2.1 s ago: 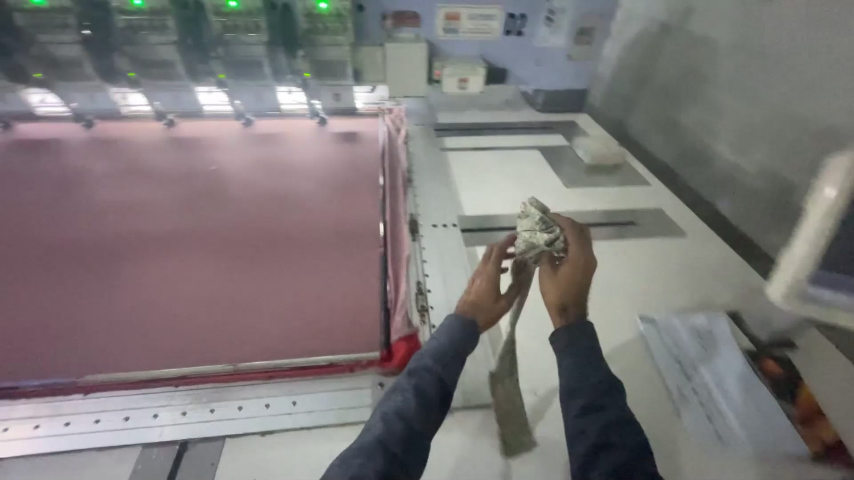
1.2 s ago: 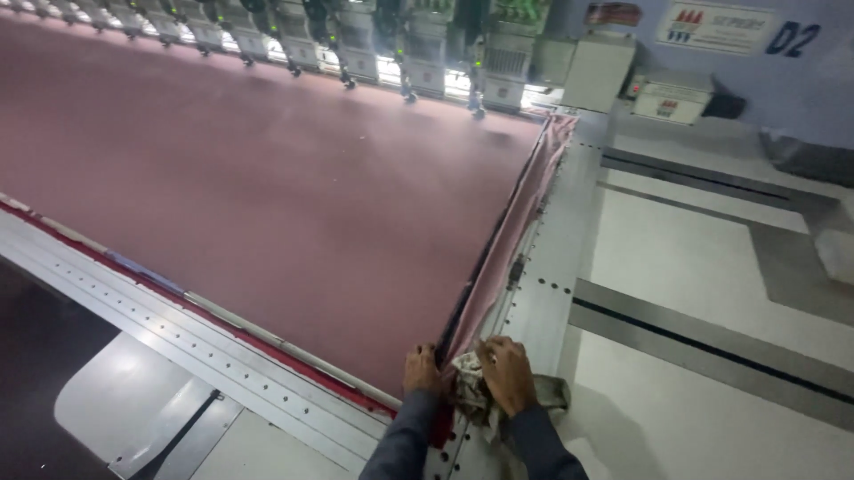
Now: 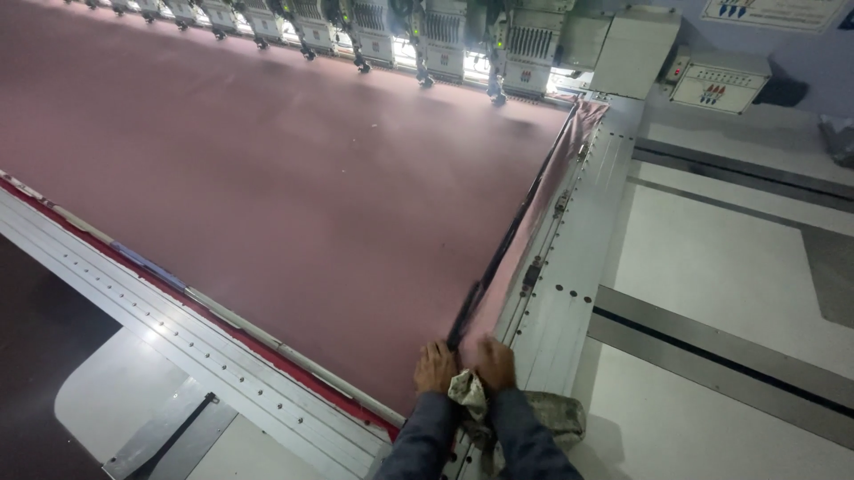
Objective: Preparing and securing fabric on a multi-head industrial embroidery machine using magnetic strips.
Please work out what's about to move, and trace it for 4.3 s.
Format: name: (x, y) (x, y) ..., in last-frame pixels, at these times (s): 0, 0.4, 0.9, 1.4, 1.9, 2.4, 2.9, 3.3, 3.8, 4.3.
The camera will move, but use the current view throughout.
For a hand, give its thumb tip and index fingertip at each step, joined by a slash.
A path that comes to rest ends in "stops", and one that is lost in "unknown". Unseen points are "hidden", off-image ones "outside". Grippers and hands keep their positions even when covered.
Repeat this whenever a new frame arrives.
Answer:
long stained beige cloth strip: (480, 407) (480, 407) (480, 407) (443, 402) (396, 376) (416, 367) stops
black magnetic strip: (454, 336) (424, 335) (428, 336) (447, 321) stops
left hand: (453, 349)/(443, 348) (433, 337)/(418, 329) (427, 375)/(421, 354) (382, 424)/(388, 395) outside/(378, 464) outside outside/(374, 472) (398, 459)/(399, 420) (442, 432)/(433, 401) (490, 396)/(477, 369)
right hand: (482, 336)/(479, 353) (474, 336)/(486, 333) (449, 357)/(455, 344) (448, 390)/(441, 373) (419, 404)/(421, 368) outside/(446, 439) outside/(440, 430) outside/(442, 466) (496, 463)/(457, 441) (527, 395)/(506, 344)

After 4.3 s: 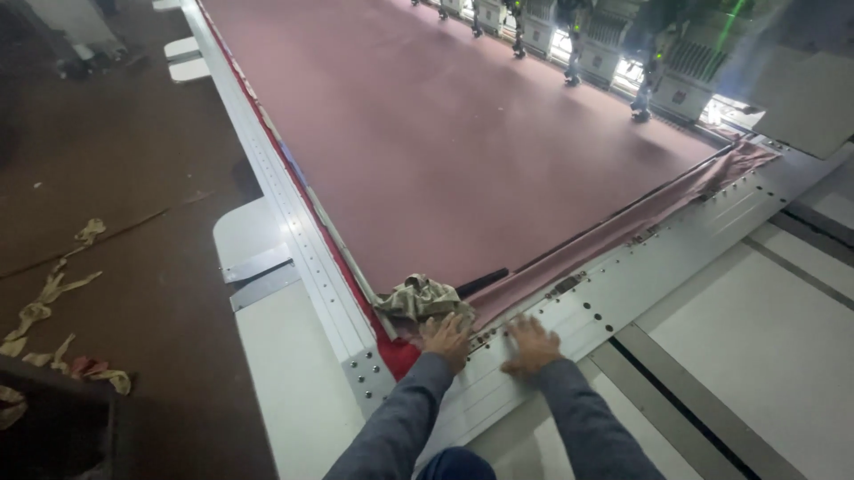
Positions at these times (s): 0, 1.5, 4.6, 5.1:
left hand: (466, 350)/(469, 328) (657, 458)/(665, 411) (715, 349)/(731, 318) (703, 332)/(713, 294)
right hand: (498, 367)/(504, 322) outside unknown

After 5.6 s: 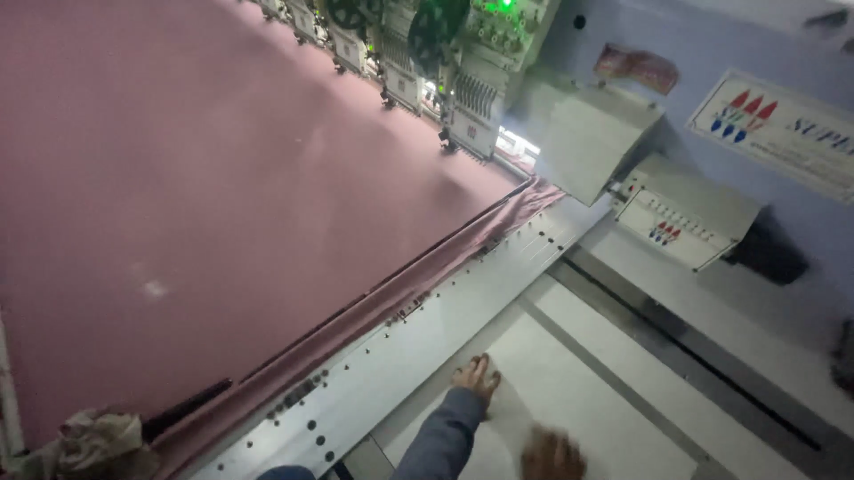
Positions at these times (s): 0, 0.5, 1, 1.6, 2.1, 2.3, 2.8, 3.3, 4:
black magnetic strip: (287, 349) (287, 349) (287, 349) (287, 349) (287, 349) (287, 349) (287, 349) (287, 349) (307, 361)
left hand: (494, 410)/(492, 374) (506, 371)/(502, 368) (509, 362)/(521, 338) (502, 346)/(518, 339) (515, 344)/(524, 339) (496, 323)/(499, 315) (382, 331)/(380, 325) (328, 357)/(329, 348) (334, 345)/(331, 363)
right hand: (531, 428)/(535, 415) (526, 398)/(537, 361) (530, 395)/(550, 355) (536, 375)/(536, 343) (533, 352)/(531, 332) (505, 310)/(498, 290) (430, 275)/(421, 274) (340, 324)/(344, 326) (328, 346)/(316, 339)

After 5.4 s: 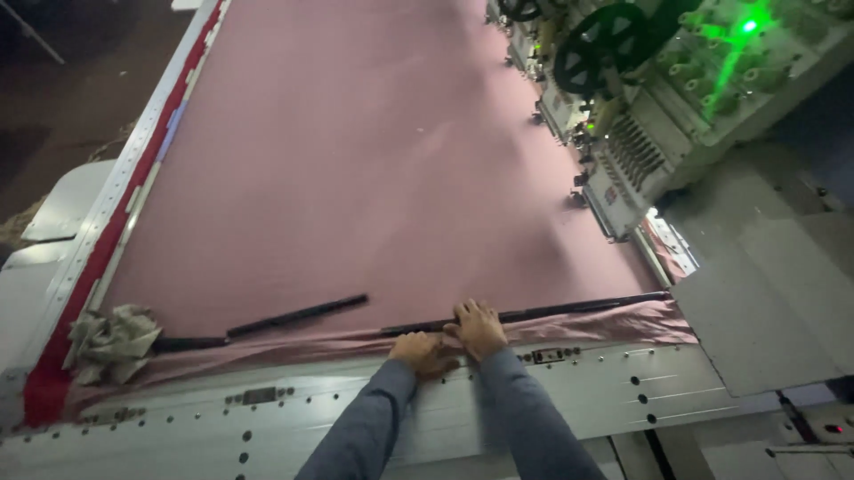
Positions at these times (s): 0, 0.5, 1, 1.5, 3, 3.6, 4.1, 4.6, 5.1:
long stained beige cloth strip: (113, 344) (113, 344) (113, 344) (113, 344) (113, 344) (113, 333) (250, 276) (362, 305) (344, 282)
black magnetic strip: (180, 344) (180, 344) (180, 344) (180, 344) (192, 348) outside stops
black magnetic strip: (296, 316) (296, 316) (296, 316) (296, 316) (304, 297) (351, 274) (333, 275) stops
black magnetic strip: (451, 324) (442, 302) (425, 270) stops
black magnetic strip: (596, 305) (596, 305) (593, 298) (574, 295) (509, 252) stops
left hand: (450, 350)/(437, 342) (449, 342)/(441, 342) (559, 312)/(559, 301) (571, 332)/(559, 331) (206, 360)/(203, 336) (145, 339)/(120, 323) (241, 254)/(244, 240) (345, 257)/(349, 254) (292, 218)/(298, 224)
right hand: (445, 326)/(457, 316) (462, 295)/(468, 287) (576, 303)/(577, 293) (567, 306)/(570, 287) (337, 310)/(327, 286) (346, 302)/(332, 280) (248, 297)/(242, 246) (357, 281)/(343, 224) (350, 225)/(362, 227)

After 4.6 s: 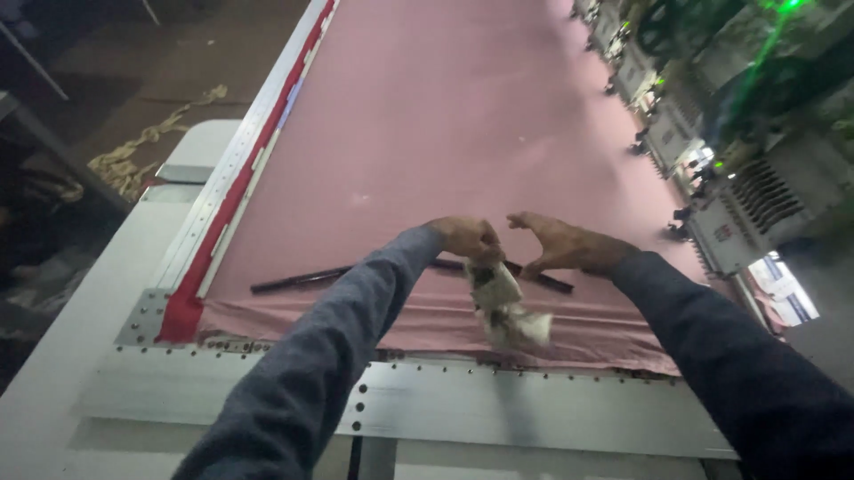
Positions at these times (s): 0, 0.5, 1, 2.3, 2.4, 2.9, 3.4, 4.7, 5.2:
long stained beige cloth strip: (500, 300) (514, 273) (456, 239) (499, 283) (499, 278) (486, 277) (491, 280) (510, 293) (526, 298)
left hand: (505, 252)/(499, 251) (500, 209)/(494, 215) (425, 216)/(414, 230) (540, 201)/(539, 192) (524, 200)/(523, 191) (569, 217)/(557, 198) (558, 234)/(556, 232) (528, 196)/(518, 191) (590, 186)/(558, 190)
right hand: (521, 276)/(507, 222) (561, 224)/(558, 228) (633, 247)/(622, 256) (562, 204)/(545, 205) (565, 201)/(549, 197) (562, 217)/(551, 215) (574, 243)/(556, 239) (571, 186)/(585, 166) (557, 218)/(559, 179)

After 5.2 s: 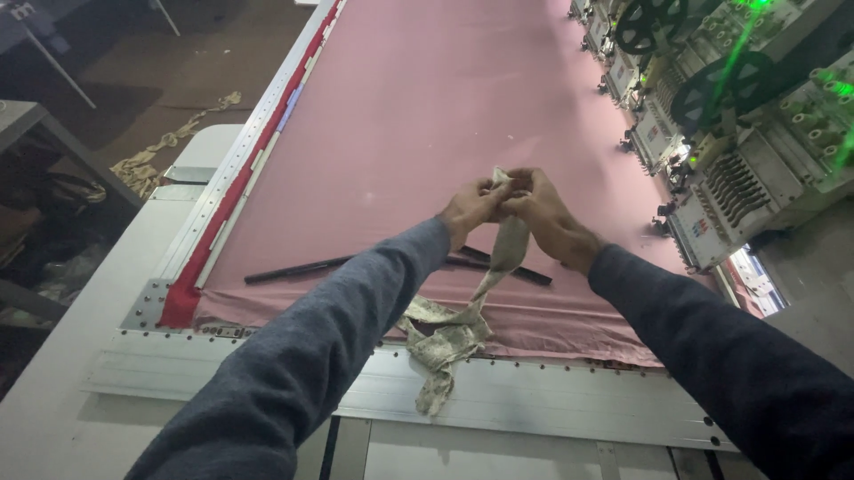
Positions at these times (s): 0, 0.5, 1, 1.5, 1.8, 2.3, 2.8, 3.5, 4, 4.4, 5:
long stained beige cloth strip: (483, 287) (473, 273) (489, 281) (511, 271) (513, 269) (506, 235) (437, 266) (485, 221) (520, 182) (518, 200) (494, 196)
left hand: (531, 179)/(511, 184) (507, 179)/(504, 168) (513, 179)/(482, 173) (477, 163)/(475, 169) (478, 160)/(468, 156) (360, 132)/(355, 138) (359, 109)/(373, 97) (284, 65)/(291, 70) (259, 87)/(253, 72) (242, 115)/(238, 113) (222, 195)/(227, 199)
right hand: (498, 209)/(506, 173) (488, 215)/(495, 179) (482, 197)/(483, 189) (498, 194)/(505, 191) (489, 204)/(492, 205) (504, 207)/(500, 206) (462, 212)/(468, 185) (495, 210)/(484, 218) (502, 178)/(509, 190) (524, 196)/(528, 196) (612, 187)/(610, 187)

